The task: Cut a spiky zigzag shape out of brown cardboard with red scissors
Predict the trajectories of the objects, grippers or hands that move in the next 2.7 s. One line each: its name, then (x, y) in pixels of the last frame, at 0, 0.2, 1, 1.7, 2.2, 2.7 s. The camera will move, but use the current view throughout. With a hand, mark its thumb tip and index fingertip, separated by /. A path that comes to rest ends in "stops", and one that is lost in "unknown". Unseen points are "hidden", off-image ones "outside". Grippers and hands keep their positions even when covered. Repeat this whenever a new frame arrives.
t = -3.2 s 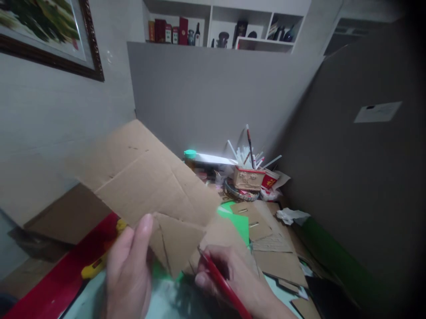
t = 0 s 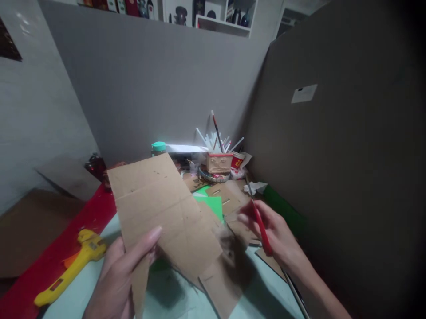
large brown cardboard sheet: hidden (156, 210) (176, 194) (137, 199) (89, 205) (97, 205)
red-handled scissors: (258, 220) (219, 226) (233, 217) (223, 218) (192, 259) (194, 261)
right hand: (237, 218)/(244, 217) (198, 241)/(209, 237) (210, 220)/(215, 220) (212, 226)/(209, 233) (183, 297)/(191, 277) (185, 299)/(191, 279)

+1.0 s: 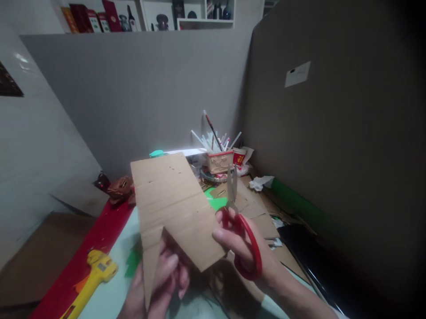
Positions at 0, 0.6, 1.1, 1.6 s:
large brown cardboard sheet: (172, 206) (129, 218) (75, 235) (84, 234)
red-handled scissors: (236, 223) (226, 225) (199, 274) (201, 276)
right hand: (210, 230)/(218, 228) (214, 237)/(214, 243) outside/(200, 295) outside/(200, 297)

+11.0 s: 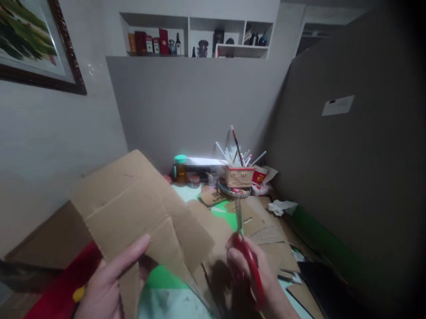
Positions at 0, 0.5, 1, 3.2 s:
large brown cardboard sheet: (136, 211) (195, 220) (179, 219) (147, 201)
red-handled scissors: (243, 246) (249, 257) (243, 259) (223, 289)
small brown cardboard corner offcut: (194, 244) (220, 285) (202, 280) (182, 252)
left hand: (153, 235)/(141, 216) (165, 234)/(168, 225) (199, 257)/(183, 231) (183, 245)/(172, 223)
right hand: (226, 249)/(229, 257) (220, 270)/(232, 261) (221, 268)/(228, 269) (205, 311)/(239, 315)

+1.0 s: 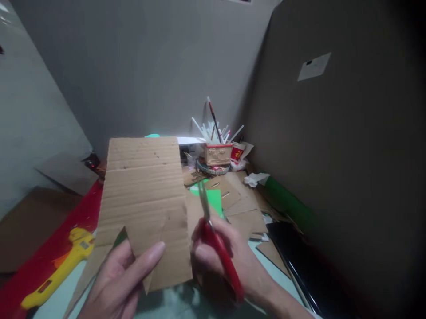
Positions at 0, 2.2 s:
large brown cardboard sheet: (143, 204) (94, 189)
red-handled scissors: (212, 235) (194, 265)
small brown cardboard corner offcut: (172, 261) (149, 238)
left hand: (164, 241)/(153, 215) (148, 231)/(138, 210)
right hand: (185, 250)/(198, 246) (174, 290)/(209, 286)

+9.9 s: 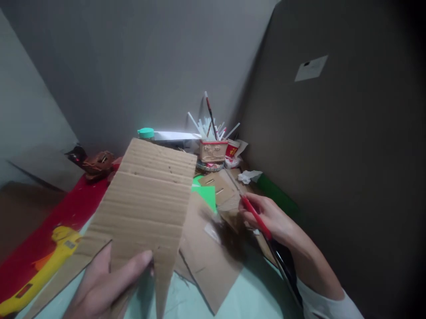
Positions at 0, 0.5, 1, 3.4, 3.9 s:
large brown cardboard sheet: hidden (185, 228) (193, 223) hidden (184, 232)
red-handled scissors: (248, 206) (266, 190) (258, 197) hidden hidden
right hand: (240, 214)/(244, 215) (245, 190)/(241, 194) (238, 202)/(246, 207) unknown

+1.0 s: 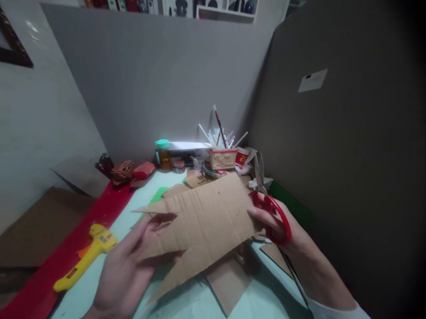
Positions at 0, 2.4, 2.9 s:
large brown cardboard sheet: (205, 223) hidden (197, 233)

